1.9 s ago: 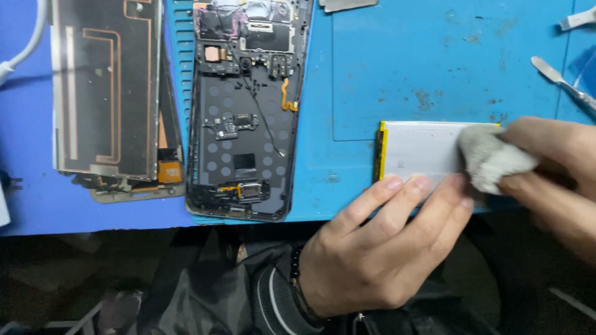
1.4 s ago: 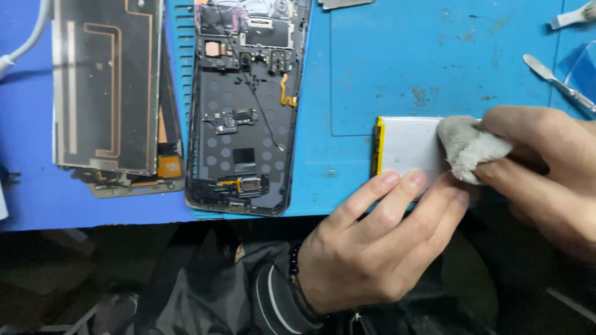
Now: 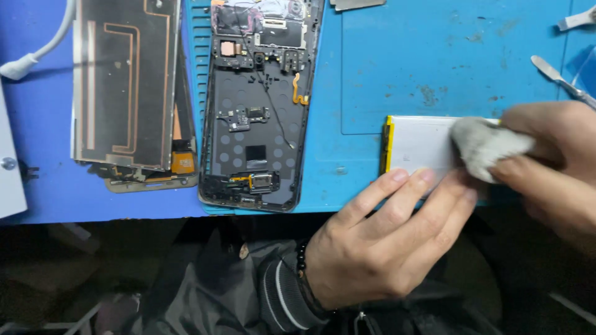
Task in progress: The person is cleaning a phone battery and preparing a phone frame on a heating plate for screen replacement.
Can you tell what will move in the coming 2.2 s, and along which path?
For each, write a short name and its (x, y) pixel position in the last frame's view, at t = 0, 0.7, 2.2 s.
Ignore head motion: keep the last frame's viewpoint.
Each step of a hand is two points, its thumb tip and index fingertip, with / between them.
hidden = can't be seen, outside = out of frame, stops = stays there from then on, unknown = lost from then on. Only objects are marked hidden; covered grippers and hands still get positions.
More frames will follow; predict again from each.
grey-white cleaning cloth: (488, 146) (499, 157) (501, 161)
right hand: (500, 176)/(498, 178) (513, 188)/(498, 175) (512, 188)/(497, 172)

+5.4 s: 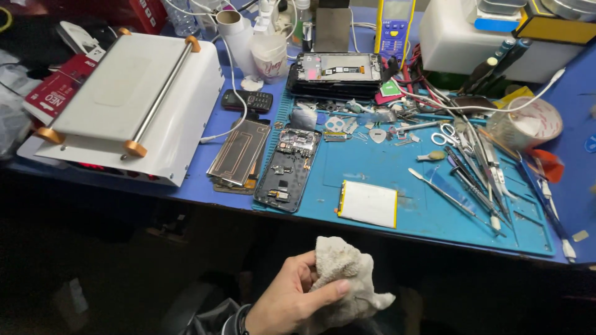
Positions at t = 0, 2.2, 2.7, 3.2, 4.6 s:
grey-white cleaning cloth: (346, 279) (374, 273) (353, 263) (395, 262) (375, 259)
left hand: (342, 289)/(351, 266) (353, 271)/(365, 252) (401, 297)/(411, 273) (393, 283)/(397, 254) (373, 259)/(374, 246)

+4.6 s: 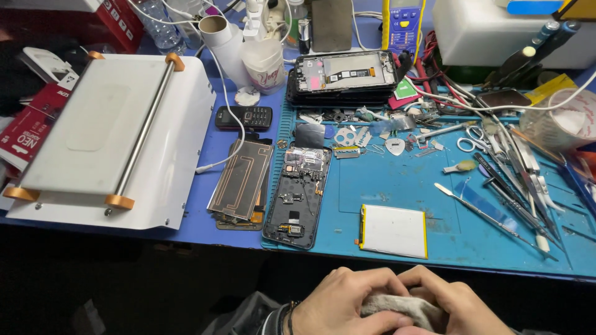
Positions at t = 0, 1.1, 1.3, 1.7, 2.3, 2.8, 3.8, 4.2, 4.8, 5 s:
grey-white cleaning cloth: (400, 310) (442, 313) (450, 321) (456, 297) (440, 239) (457, 248) (446, 250) (444, 239) (444, 248) (425, 242)
left hand: (400, 324)/(400, 304) outside/(412, 315) outside/(424, 311) (420, 316)/(414, 300) (395, 251)/(406, 239) (398, 249)/(409, 240) (399, 251)/(411, 240) stops
right hand: (404, 330)/(397, 296) outside/(462, 331) outside/(450, 329) (444, 320)/(444, 292) (450, 256)/(431, 241) (456, 258)/(458, 263) (449, 262)/(449, 259) (448, 264)/(445, 247) (447, 260)/(449, 251) (442, 262)/(427, 239)

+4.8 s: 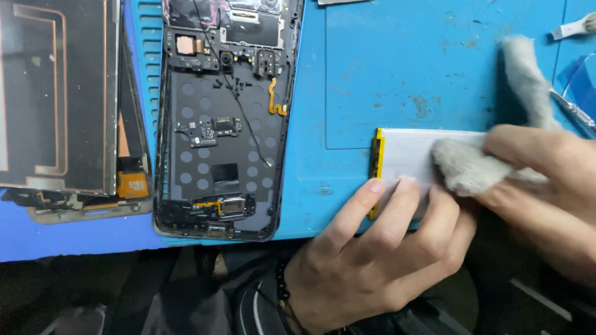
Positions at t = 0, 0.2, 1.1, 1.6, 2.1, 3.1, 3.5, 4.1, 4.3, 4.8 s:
grey-white cleaning cloth: (477, 168) (458, 165) (503, 169) (504, 168) (495, 172) (475, 167) (438, 161) (459, 160) (465, 170) (446, 157)
left hand: (439, 208)/(470, 194) (442, 215)/(471, 201) (441, 211)/(473, 202) (440, 213)/(470, 199) (439, 215)/(469, 201) (438, 220)/(465, 204) (438, 225)/(464, 207) (439, 224)/(464, 208) (442, 225)/(465, 209) (437, 228)/(463, 209)
right hand: (481, 190)/(483, 172) (481, 199)/(463, 162) (489, 193)/(481, 193) (481, 184)/(484, 193) (477, 187)/(482, 203) (461, 193)/(464, 188) (449, 206)/(454, 174) (448, 196)/(427, 161) (457, 193)/(452, 187) (443, 197)/(431, 164)

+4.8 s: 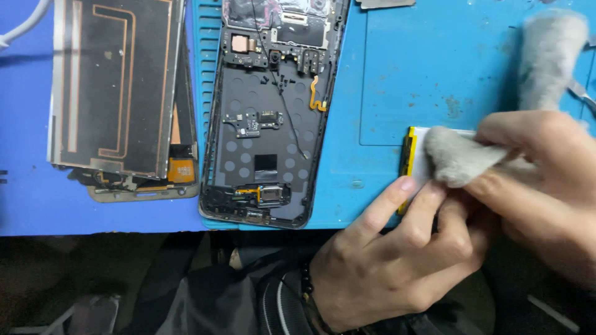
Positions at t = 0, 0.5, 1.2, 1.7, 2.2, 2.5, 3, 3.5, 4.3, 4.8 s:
grey-white cleaning cloth: (468, 156) (461, 157) (458, 153) (470, 160) (476, 165) (497, 174) (498, 174) (486, 165) (473, 156) (481, 154)
left hand: (458, 223)/(484, 206) (456, 223)/(485, 205) (454, 219)/(478, 204) (456, 221)/(484, 205) (461, 220)/(488, 204) (461, 222)/(495, 204) (459, 221)/(490, 201) (454, 217)/(484, 198) (461, 216)/(489, 200) (461, 217)/(494, 197)
right hand: (462, 196)/(452, 162) (470, 181)/(474, 198) (469, 188)/(466, 175) (471, 187)/(472, 199) (480, 195)/(470, 197) (489, 191)/(484, 199) (493, 199)/(487, 199) (481, 189)/(495, 201) (489, 182)/(496, 164) (492, 182)/(502, 200)

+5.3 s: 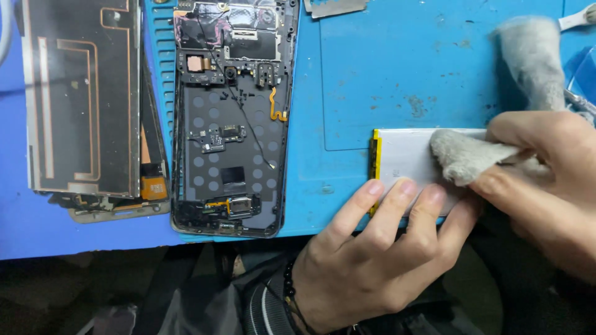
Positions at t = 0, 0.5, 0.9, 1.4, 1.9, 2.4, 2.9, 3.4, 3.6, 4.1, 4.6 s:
grey-white cleaning cloth: (473, 155) (489, 165) (480, 157) (453, 161) (430, 152) (420, 141) (422, 149) (418, 155) (435, 165) (428, 157) (419, 146)
left hand: (439, 216)/(468, 196) (438, 213)/(463, 195) (439, 213)/(465, 195) (435, 217)/(461, 198) (431, 224)/(453, 203) (429, 243)/(444, 206) (426, 258)/(434, 215) (424, 261)/(429, 219) (421, 258)/(429, 216) (414, 250)/(422, 217) (418, 257)/(428, 218)
right hand: (475, 179)/(481, 194) (480, 187)/(490, 205) (489, 188)/(494, 199) (467, 201)/(447, 165) (458, 192)/(424, 152) (442, 179)/(418, 144) (451, 180)/(413, 146) (446, 190)/(400, 148) (456, 196)/(408, 161) (448, 194)/(412, 166) (453, 187)/(416, 160)

